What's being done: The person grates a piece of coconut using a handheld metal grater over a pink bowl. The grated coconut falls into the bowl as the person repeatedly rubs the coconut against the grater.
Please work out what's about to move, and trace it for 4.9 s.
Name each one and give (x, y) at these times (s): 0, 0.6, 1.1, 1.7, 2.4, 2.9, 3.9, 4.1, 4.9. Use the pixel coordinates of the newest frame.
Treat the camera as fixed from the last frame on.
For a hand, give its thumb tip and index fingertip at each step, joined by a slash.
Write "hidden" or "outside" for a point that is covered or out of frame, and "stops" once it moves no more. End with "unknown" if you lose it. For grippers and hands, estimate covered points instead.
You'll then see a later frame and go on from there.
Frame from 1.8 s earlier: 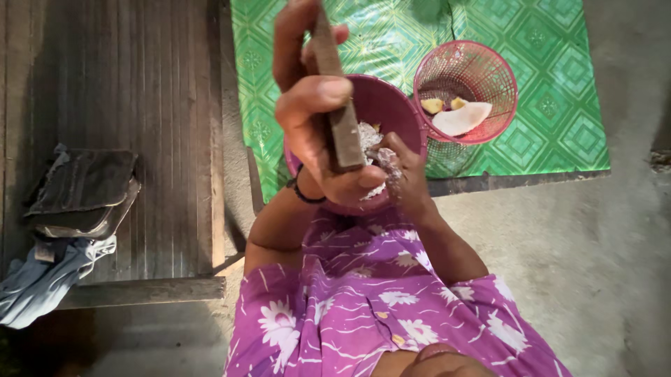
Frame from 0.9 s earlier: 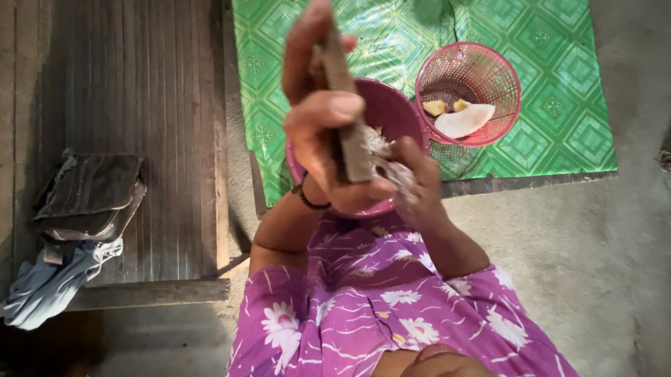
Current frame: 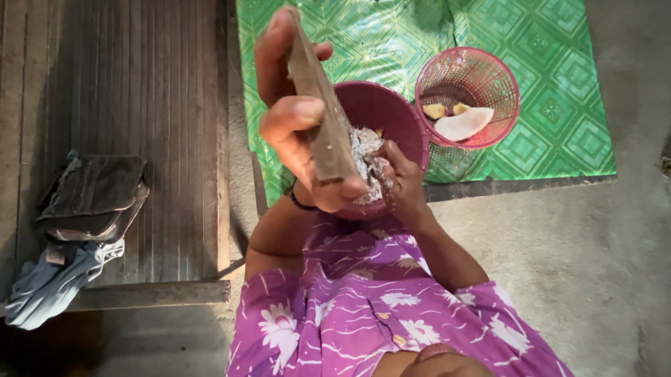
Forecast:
wooden grater board with metal teeth: (327, 117) (325, 116) (337, 106) (337, 106) (330, 112) (339, 109) (324, 112) (345, 106) (347, 99)
small coconut piece: (374, 168) (373, 159) (376, 150) (376, 156) (375, 156) (379, 164) (377, 171) (384, 163) (384, 154)
left hand: (364, 178)/(308, 99) (362, 179)/(311, 97) (377, 172)/(333, 96) (379, 172)/(333, 94) (368, 178)/(313, 100) (377, 178)/(328, 95) (359, 176)/(306, 95) (385, 169)/(336, 84) (385, 160)/(339, 74)
right hand: (380, 156)/(375, 153) (377, 146)/(370, 143) (375, 155)/(380, 151) (378, 159)/(381, 154) (385, 158)/(382, 155) (395, 163)/(386, 161) (379, 158)/(373, 159) (381, 156)/(379, 159) (401, 134)/(384, 148)

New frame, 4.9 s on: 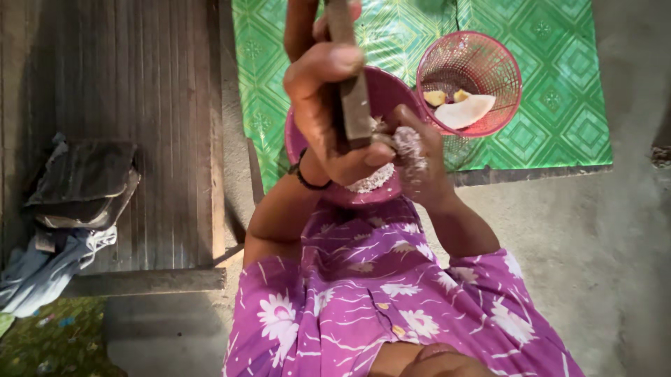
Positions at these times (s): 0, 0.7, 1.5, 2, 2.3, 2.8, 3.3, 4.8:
wooden grater board with metal teeth: (351, 82) (338, 84) (332, 82) (335, 79) (342, 81) (318, 89) (331, 83) (320, 85)
small coconut piece: (384, 141) (380, 147) (374, 143) (378, 139) (377, 140) (366, 148) (372, 142) (370, 148)
left hand: (388, 147)/(343, 55) (373, 151)/(326, 60) (365, 148)/(320, 56) (370, 150)/(322, 56) (374, 149)/(327, 56) (343, 155)/(286, 68) (362, 152)/(313, 61) (350, 147)/(292, 60)
right hand: (402, 121)/(383, 134) (396, 151)/(373, 136) (382, 130)/(377, 129) (391, 134)/(376, 126) (372, 132)/(374, 129) (379, 140)/(365, 130) (397, 149)/(374, 128) (379, 127)/(366, 138)

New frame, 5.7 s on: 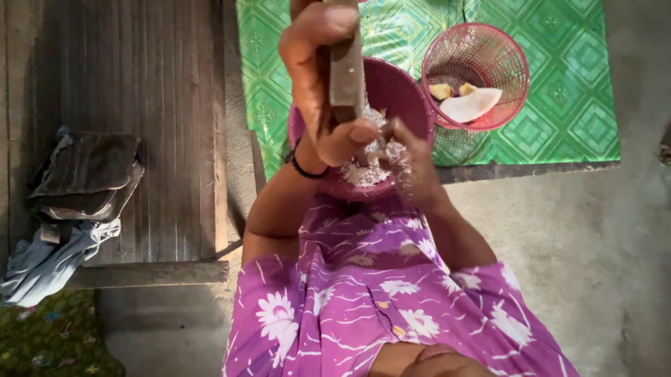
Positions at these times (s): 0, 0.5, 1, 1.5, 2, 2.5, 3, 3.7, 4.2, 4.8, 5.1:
wooden grater board with metal teeth: (347, 65) (336, 67) (334, 70) (341, 70) (379, 74) (313, 90) (306, 94) (313, 89) (303, 87) (318, 84) (341, 83)
small coconut piece: (380, 150) (377, 149) (374, 141) (376, 121) (397, 103) (383, 151) (401, 110) (372, 113) (370, 120) (375, 149) (380, 129)
left hand: (370, 127)/(327, 26) (365, 125)/(317, 23) (360, 133)/(315, 33) (368, 127)/(325, 32) (400, 131)/(357, 25) (321, 131)/(248, 34) (305, 144)/(232, 51) (319, 140)/(247, 47) (313, 147)/(241, 57) (335, 153)/(275, 68) (374, 143)/(311, 61)
right hand: (382, 142)/(375, 143) (396, 139)/(374, 142) (394, 136)/(375, 125) (407, 122)/(378, 111) (429, 80)/(399, 89) (391, 157)/(379, 139) (409, 117)/(393, 104) (384, 106)/(370, 105) (384, 107)/(372, 111) (386, 123)/(377, 122) (401, 120)/(387, 117)

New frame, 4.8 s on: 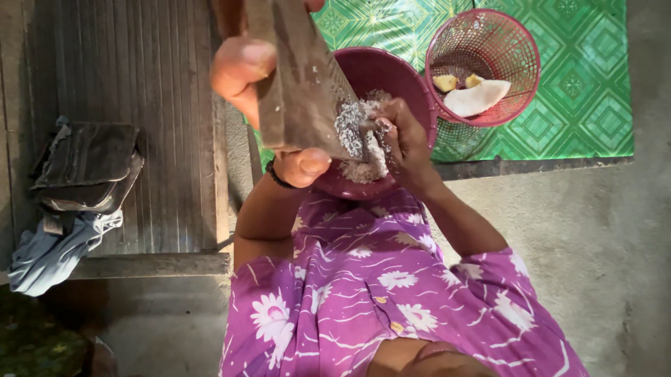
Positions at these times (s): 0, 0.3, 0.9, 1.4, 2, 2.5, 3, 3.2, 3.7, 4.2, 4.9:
wooden grater board with metal teeth: (307, 89) (333, 87) (333, 84) (315, 88) (312, 89) (311, 88) (317, 91) (301, 90) (325, 83) (350, 82) (332, 85)
small coconut piece: (374, 147) (379, 127) (377, 134) (375, 151) (375, 147) (372, 146) (374, 142) (377, 153) (378, 153) (386, 120) (384, 144)
left hand: (327, 161)/(261, 72) (369, 149)/(300, 63) (366, 141)/(298, 39) (344, 148)/(274, 47) (345, 154)/(282, 63) (343, 157)/(274, 67) (356, 149)/(287, 67) (328, 146)/(254, 51) (354, 145)/(288, 48) (388, 142)/(332, 44) (372, 141)/(307, 46)
right hand: (387, 119)/(377, 118) (402, 118)/(387, 115) (402, 127)/(387, 122) (389, 130)/(380, 129) (388, 131)/(380, 129) (386, 131)/(376, 123) (385, 139)/(378, 131) (385, 148)/(377, 135) (380, 156)/(383, 147) (406, 126)/(398, 115) (400, 146)/(389, 134)

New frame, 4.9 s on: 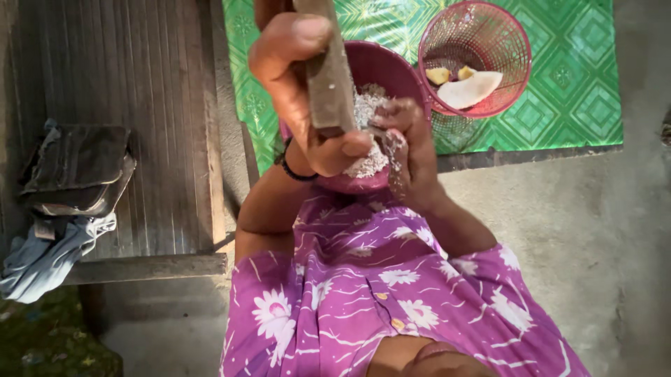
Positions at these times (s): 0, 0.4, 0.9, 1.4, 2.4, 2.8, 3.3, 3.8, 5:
wooden grater board with metal teeth: (329, 73) (334, 74) (326, 74) (324, 73) (377, 53) (339, 61) (344, 58) (405, 58) (386, 57)
small coconut piece: (380, 136) (385, 150) (377, 150) (372, 136) (376, 138) (378, 139) (378, 121) hidden hidden
left hand: (370, 129)/(303, 33) (365, 132)/(306, 37) (365, 134)/(297, 34) (360, 139)/(301, 42) (410, 133)/(368, 23) (385, 129)/(328, 17) (386, 132)/(332, 24) (433, 134)/(403, 30) (416, 138)/(380, 29)
right hand: (396, 137)/(384, 126) (399, 139)/(385, 136) (392, 128)/(380, 132) (389, 119)/(378, 111) (406, 119)/(403, 107) (387, 119)/(379, 112) (392, 122)/(382, 110) (417, 130)/(410, 100) (404, 122)/(400, 91)

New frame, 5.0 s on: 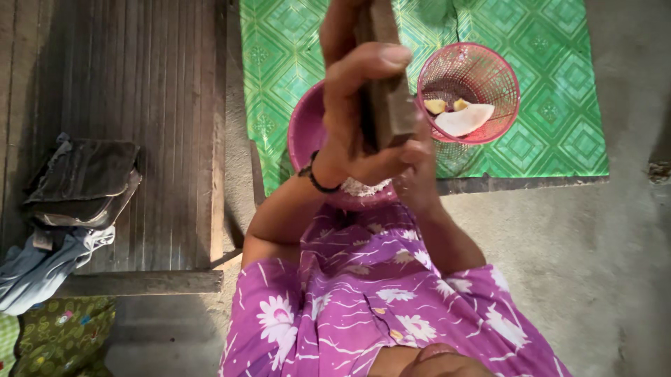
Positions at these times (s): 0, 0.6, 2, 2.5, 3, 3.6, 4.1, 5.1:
wooden grater board with metal teeth: (390, 82) (371, 90) (372, 90) (332, 90) (336, 88) (331, 86) (370, 83) (342, 86)
small coconut piece: hidden hidden hidden (374, 159) (375, 152) (371, 151) (372, 148) (373, 143)
left hand: (417, 153)/(386, 58) (402, 161)/(366, 66) (402, 166)/(367, 70) (369, 152)/(321, 62) (371, 148)/(325, 59) (369, 151)/(320, 67) (405, 151)/(367, 57) (373, 152)/(334, 60)
right hand: (404, 145)/(400, 117) (383, 146)/(381, 132) (389, 163)/(391, 134) (383, 142)/(374, 145) (380, 138)/(375, 139) (383, 137)/(375, 134) (402, 145)/(394, 135) (381, 135)/(375, 129)

